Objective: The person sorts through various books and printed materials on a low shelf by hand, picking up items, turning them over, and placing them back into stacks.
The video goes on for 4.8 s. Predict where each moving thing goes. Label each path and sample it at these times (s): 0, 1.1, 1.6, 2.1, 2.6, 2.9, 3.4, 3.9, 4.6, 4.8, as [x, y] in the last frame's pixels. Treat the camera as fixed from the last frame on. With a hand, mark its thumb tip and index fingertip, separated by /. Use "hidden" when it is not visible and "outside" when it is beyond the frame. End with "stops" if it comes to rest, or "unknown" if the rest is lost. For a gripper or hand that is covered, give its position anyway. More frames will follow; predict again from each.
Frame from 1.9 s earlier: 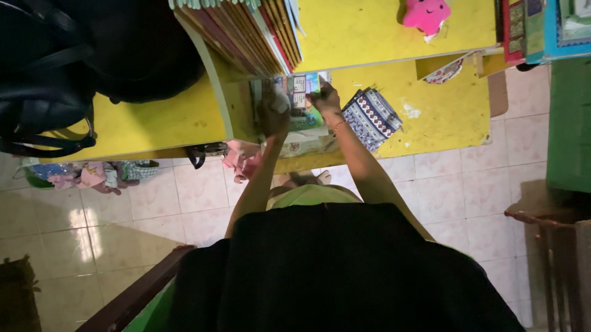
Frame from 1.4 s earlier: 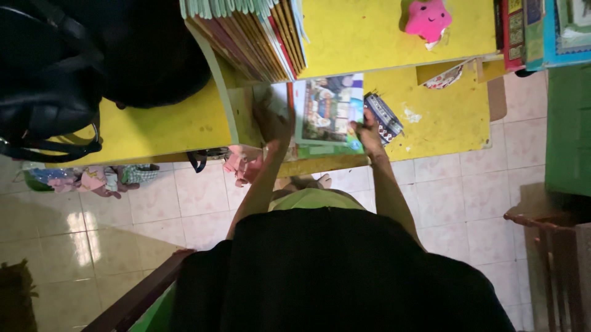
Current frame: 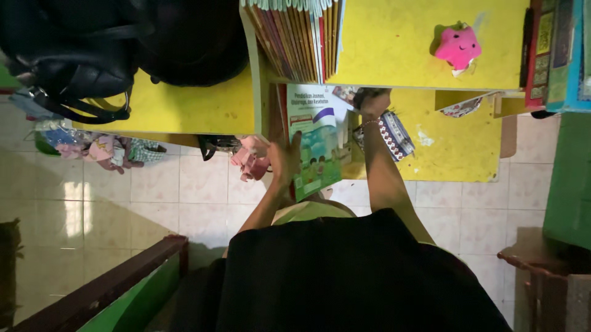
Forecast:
bunch of green and red textbooks: [312, 138] [456, 98] [493, 30] outside outside outside [426, 7] outside outside outside
colorful printed flyer: [349, 95] [393, 107] stops
left hand: [299, 134]/[292, 132] [393, 147]/[399, 126] [406, 71]/[429, 27] outside outside [412, 17]/outside [439, 52]/outside [438, 29]/outside [411, 21]/outside [410, 19]/outside
right hand: [372, 86]/[382, 79] [444, 118]/[473, 80] [498, 3]/outside outside outside outside [420, 5]/outside outside [468, 14]/outside [457, 15]/outside

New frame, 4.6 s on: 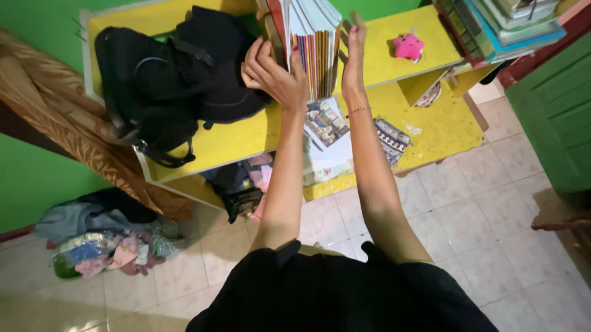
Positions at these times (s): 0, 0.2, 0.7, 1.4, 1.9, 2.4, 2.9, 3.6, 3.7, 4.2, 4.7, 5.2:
bunch of green and red textbooks: [279, 32] [281, 42] [271, 51] stops
colorful printed flyer: [326, 124] [326, 124] [326, 124] [308, 118] [317, 124] [306, 121] [323, 115] [363, 129] [366, 124] [361, 118] [346, 147] [311, 107]
crumpled white wiping cloth: hidden hidden [337, 136] [282, 126] [298, 145] [288, 122] [307, 127] hidden hidden hidden hidden [306, 138]
left hand: [293, 50]/[269, 43] [293, 49]/[268, 39] [334, 130]/[334, 119] [302, 135]/[289, 120] [305, 147]/[294, 135] [299, 123]/[281, 113] [305, 127]/[279, 118] [336, 125]/[331, 120] [335, 125]/[331, 124] [321, 115]/[320, 114] [317, 143]/[314, 140] [294, 137]/[289, 130]
right hand: [338, 40]/[361, 16] [340, 44]/[333, 34] [359, 85]/[366, 77] [315, 133]/[334, 116] [336, 128]/[341, 126] [306, 135]/[316, 128] [338, 124]/[337, 121] [403, 119]/[403, 115] [411, 116]/[412, 111] [404, 116]/[408, 113] [368, 152]/[373, 142] [330, 104]/[336, 90]

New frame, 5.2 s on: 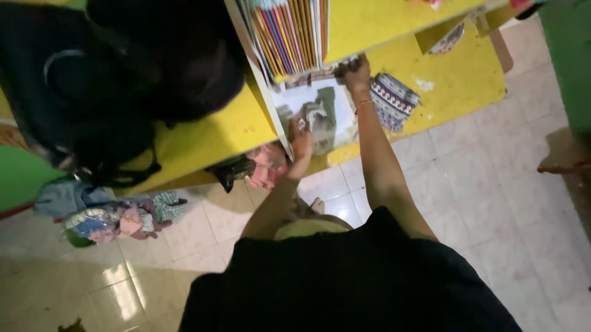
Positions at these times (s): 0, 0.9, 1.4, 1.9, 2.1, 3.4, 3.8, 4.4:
colorful printed flyer: [319, 74] hidden hidden [288, 95] [288, 95] hidden hidden hidden
crumpled white wiping cloth: [316, 114] [308, 109] [326, 112] [389, 130] [404, 142] [466, 142] [393, 101] [386, 88]
blue and white patterned fabric pouch: [393, 101] [393, 108] [380, 112] [533, 123] [463, 113] [413, 39] hidden hidden
left hand: [302, 115]/[295, 107] [294, 118]/[301, 101] [327, 117]/[321, 117] [380, 138]/[382, 128] [394, 145]/[396, 135] [441, 150]/[440, 146] [371, 103]/[371, 97] [367, 90]/[367, 84]
right hand: [341, 67]/[347, 49] [366, 128]/[383, 108] [353, 132]/[366, 110] [495, 131]/[507, 119] [436, 133]/[445, 113] [454, 149]/[461, 141] [401, 128]/[410, 116] [382, 130]/[387, 118]

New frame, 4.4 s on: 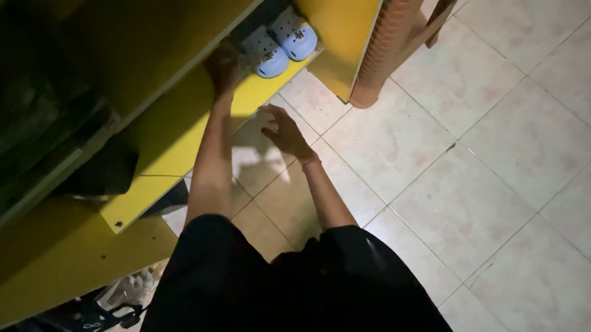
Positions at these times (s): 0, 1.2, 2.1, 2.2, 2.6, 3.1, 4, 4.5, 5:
crumpled white wiping cloth: [235, 57] [240, 107] [240, 107] [240, 107] [240, 107] [240, 107] [240, 107] hidden hidden
stack of assorted children's books: hidden [98, 178] [75, 186] [73, 188] [56, 191] [103, 174] [248, 300] outside outside
green cartoon bear notebook: hidden hidden hidden hidden hidden [79, 179] [254, 306] outside outside
left hand: [232, 56]/[227, 45] [122, 191]/[53, 165] [102, 184]/[71, 167] [109, 187]/[80, 170] [115, 166]/[83, 151] [140, 216]/[128, 191] outside/[208, 311] [394, 326]/[405, 306] outside
right hand: [264, 130]/[263, 107] [171, 187]/[160, 145] [194, 157]/[187, 160] [190, 158]/[188, 164] [189, 148]/[172, 146] [212, 141]/[188, 166] [326, 188]/[281, 215] outside outside

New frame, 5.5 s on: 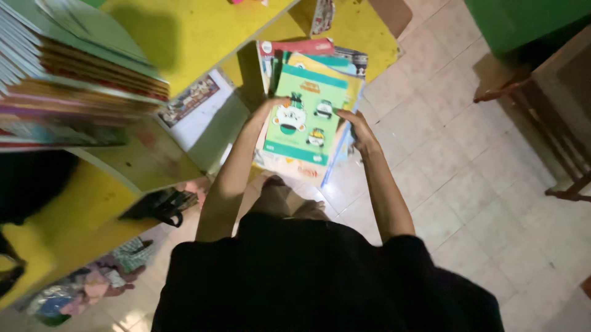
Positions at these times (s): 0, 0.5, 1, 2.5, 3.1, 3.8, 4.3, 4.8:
stack of assorted children's books: [309, 106] [264, 66] [268, 78] stops
green cartoon bear notebook: [306, 114] [283, 94] [281, 94] [330, 92] [294, 90] [281, 85] [245, 93] [252, 93]
green cartoon bear notebook: hidden hidden hidden hidden [286, 50] [290, 68] [293, 80] [291, 78]
peach English workbook with cartoon children: [300, 161] [233, 76] [245, 107] [219, 100] [207, 98] [168, 98] stops
white slip of paper: hidden hidden hidden hidden hidden hidden [286, 78] [313, 81]
left hand: [287, 103]/[294, 105] [262, 88]/[250, 76] [254, 106]/[250, 105] [216, 111]/[216, 106] [217, 110]/[203, 99] [256, 89]/[250, 80] [224, 96]/[213, 89] [228, 94]/[217, 88]
right hand: [341, 116]/[337, 112] [310, 96]/[326, 85] [287, 117]/[308, 106] [335, 113]/[342, 107] [308, 110]/[314, 98] [295, 109]/[303, 95] [284, 100]/[315, 86] [318, 97]/[328, 95]

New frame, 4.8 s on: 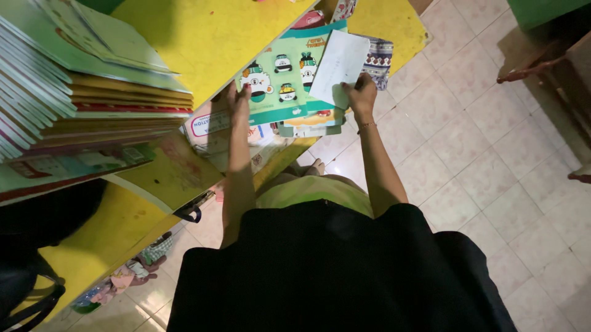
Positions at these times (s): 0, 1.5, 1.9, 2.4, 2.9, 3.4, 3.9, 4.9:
green cartoon bear notebook: [272, 83] [301, 82] [319, 84] [319, 88] [314, 89] [316, 90] [313, 91] [308, 88]
green cartoon bear notebook: [314, 65] [310, 84] [328, 87] hidden hidden hidden hidden hidden
white slip of paper: [339, 68] [218, 117] stops
left hand: [248, 85]/[236, 78] [290, 95]/[274, 78] [301, 94]/[272, 60] [300, 91]/[295, 90] [317, 101]/[301, 90] [302, 92]/[286, 95] [301, 95]/[292, 89] [271, 98]/[268, 86]
right hand: [342, 84]/[353, 82] [315, 89]/[331, 76] [343, 84]/[340, 67] [338, 83]/[355, 72] [338, 99]/[347, 89] [311, 125]/[307, 106] [341, 100]/[332, 93] [360, 97]/[356, 102]

